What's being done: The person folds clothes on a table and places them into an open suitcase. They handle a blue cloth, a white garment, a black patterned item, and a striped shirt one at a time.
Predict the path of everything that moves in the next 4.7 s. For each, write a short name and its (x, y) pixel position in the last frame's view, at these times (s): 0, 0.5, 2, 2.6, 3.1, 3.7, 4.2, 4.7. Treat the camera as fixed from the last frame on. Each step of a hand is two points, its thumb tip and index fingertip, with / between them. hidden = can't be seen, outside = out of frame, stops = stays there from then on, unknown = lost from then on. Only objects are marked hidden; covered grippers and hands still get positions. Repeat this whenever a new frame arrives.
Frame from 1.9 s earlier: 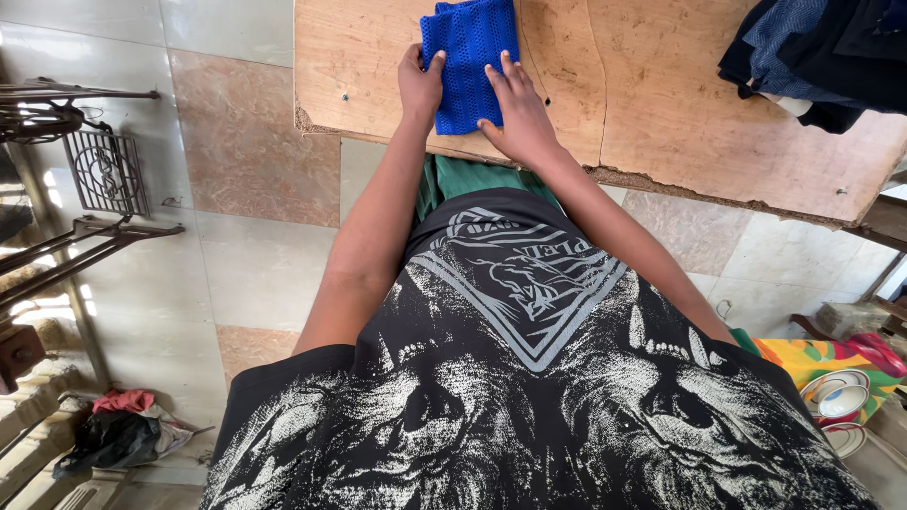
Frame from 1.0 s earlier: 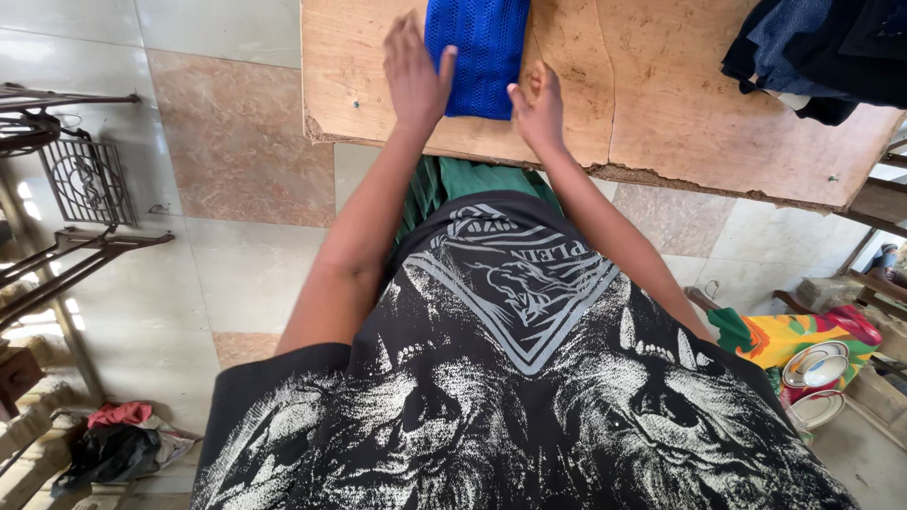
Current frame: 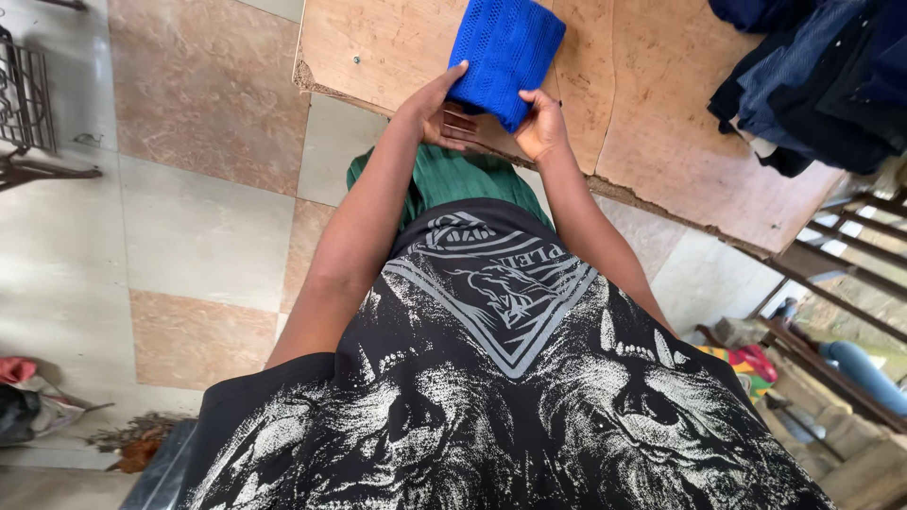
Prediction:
blue knitted cloth: (506, 60) (492, 57) (303, 93) outside outside outside outside outside
left hand: (463, 66)/(468, 107) (426, 41)/(407, 41) (314, 122)/(297, 88) outside outside outside outside outside
right hand: (524, 91)/(512, 80) (541, 92)/(542, 91) (352, 44)/(336, 55) outside outside outside outside outside

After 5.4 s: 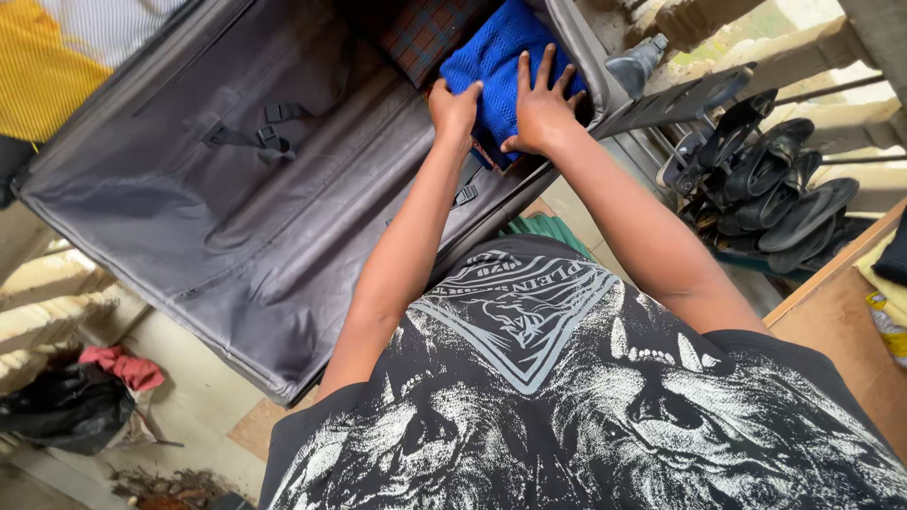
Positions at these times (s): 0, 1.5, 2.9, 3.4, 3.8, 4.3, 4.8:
blue knitted cloth: (505, 74) (618, 148) hidden hidden hidden hidden hidden
left hand: (481, 81)/(463, 79) (793, 252)/(804, 233) outside outside outside outside outside
right hand: (504, 151)/(527, 51) (790, 257)/(818, 239) outside outside outside outside outside

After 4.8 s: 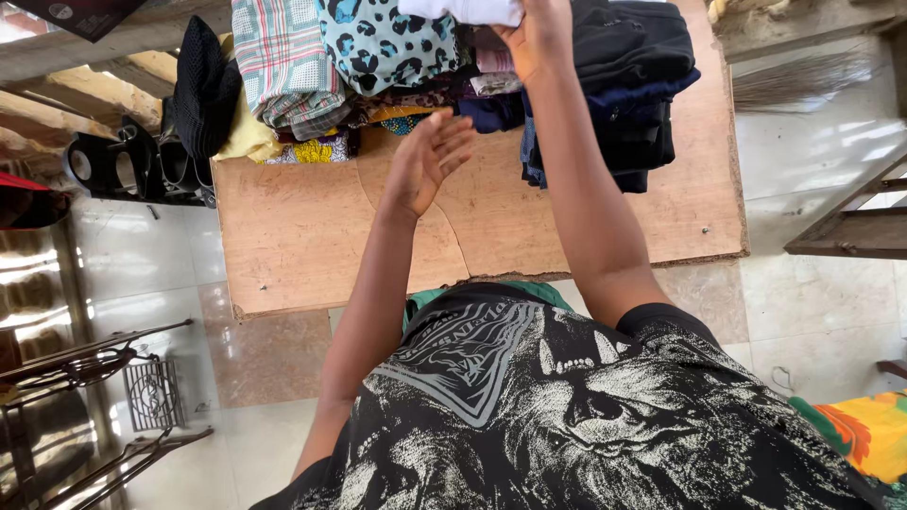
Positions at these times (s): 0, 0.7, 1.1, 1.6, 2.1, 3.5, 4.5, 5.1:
white embellished garment: (462, 9) (412, 199) (427, 217) (349, 222) (342, 241) (361, 239) (352, 234) (348, 238)
left hand: (432, 119)/(448, 111) (384, 220)/(386, 198) (385, 217)/(361, 207) (311, 222)/(306, 214) (348, 270)/(295, 246) (319, 223)/(305, 206) unknown
right hand: outside (487, 202)/(464, 196) (468, 227)/(477, 218) (335, 276)/(326, 248) (400, 268)/(378, 240) (441, 262)/(431, 234) stops

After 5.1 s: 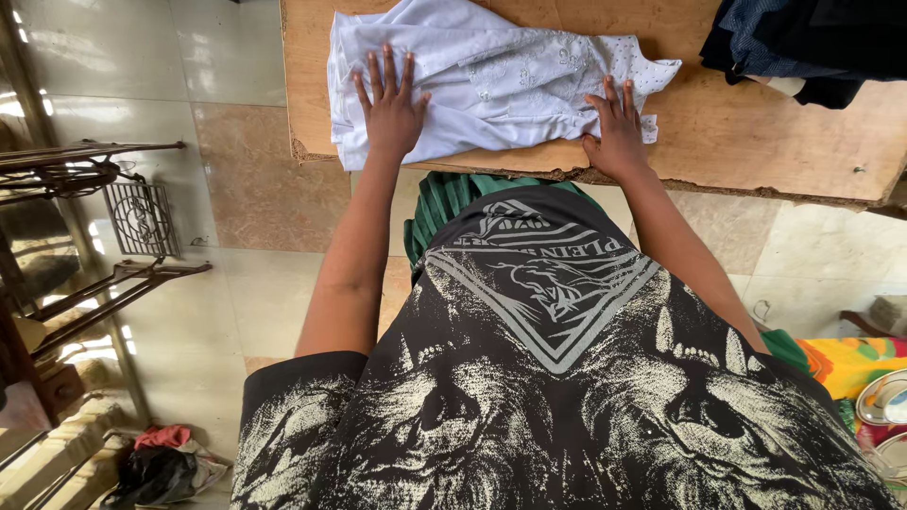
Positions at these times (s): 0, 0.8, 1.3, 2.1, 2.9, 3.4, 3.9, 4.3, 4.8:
white embellished garment: (489, 85) (499, 87) (496, 82) (503, 71) (495, 78) (491, 70) (490, 62) (488, 56) (496, 54)
left hand: (424, 101)/(408, 57) (418, 30)/(429, 18) (447, 103)/(434, 50) (424, 98)/(437, 58) (416, 91)/(412, 58) unknown
right hand: (586, 139)/(589, 98) (586, 143)/(590, 97) (589, 130)/(612, 71) (522, 105)/(527, 96) (442, 105)/(438, 74) (417, 113)/(418, 97) (401, 111)/(399, 102) (404, 61)/(404, 55) (414, 48)/(412, 38)

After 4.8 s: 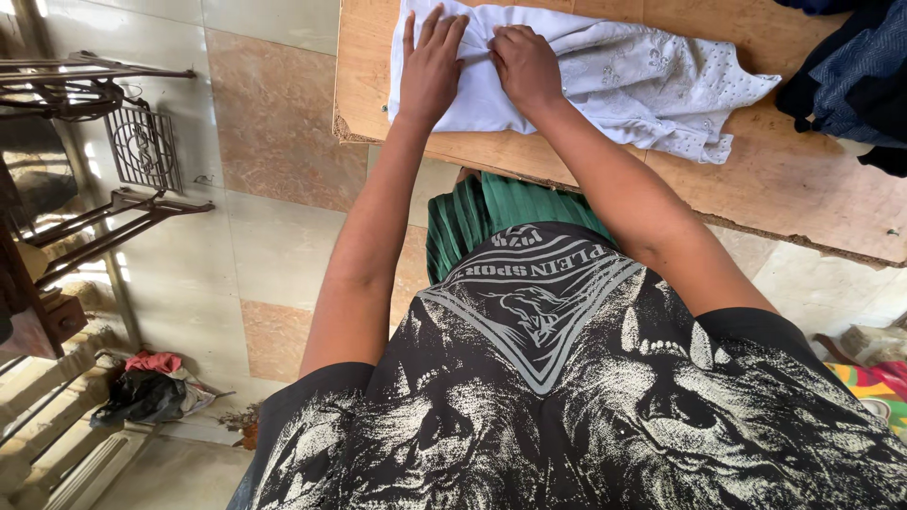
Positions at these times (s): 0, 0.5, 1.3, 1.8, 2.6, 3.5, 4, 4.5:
white embellished garment: (578, 78) (563, 77) (580, 84) (583, 84) (649, 90) (638, 89) (648, 86) (649, 84)
left hand: (456, 62)/(464, 18) (487, 74)/(505, 33) (465, 60)/(466, 23) (445, 65)/(431, 70) (575, 112)/(567, 54) (581, 39)/(577, 25) unknown
right hand: (491, 54)/(490, 42) (591, 74)/(620, 34) (493, 98)/(486, 53) (493, 92)/(482, 54) (596, 89)/(618, 55) (599, 128)/(591, 94) (604, 111)/(601, 90) (607, 131)/(610, 100)

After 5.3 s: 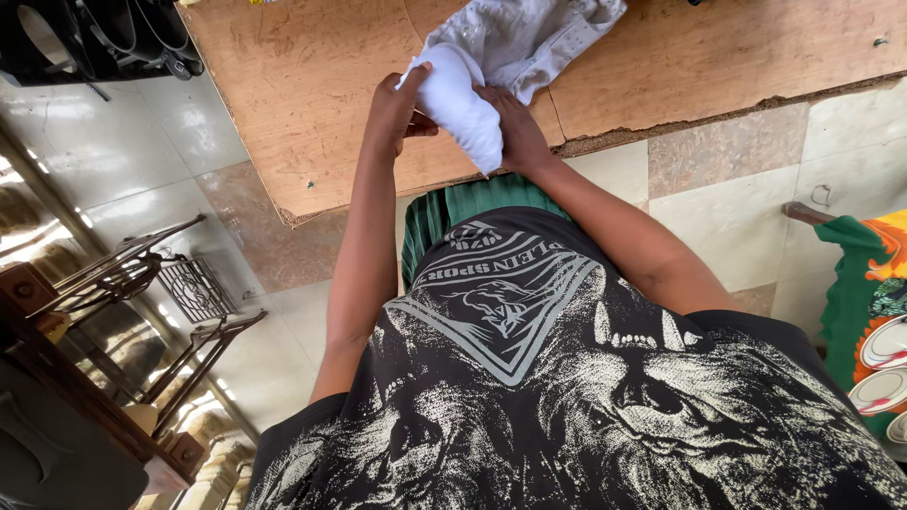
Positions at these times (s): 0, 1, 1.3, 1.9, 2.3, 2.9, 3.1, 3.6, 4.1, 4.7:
white embellished garment: (489, 68) (516, 85) (512, 90) (501, 104) (515, 101) (517, 81) (517, 76) (513, 78) (495, 109) (436, 198)
left hand: (426, 64)/(420, 83) (477, 120)/(480, 83) (479, 126)/(482, 89) (479, 128)/(482, 87) (504, 95)/(480, 41) (495, 58)/(467, 28) (494, 70)/(489, 27) (496, 64)/(475, 23) (488, 134)/(489, 145) (453, 237)/(441, 206)
right hand: (472, 147)/(475, 88) (585, 43)/(602, 31) (544, 5)/outside (530, 88)/(513, 76) (568, 22)/(519, 48) (498, 98)/(506, 50) (498, 101)/(512, 43) (498, 89)/(508, 37) (518, 90)/(538, 73) (460, 156)/(441, 156)

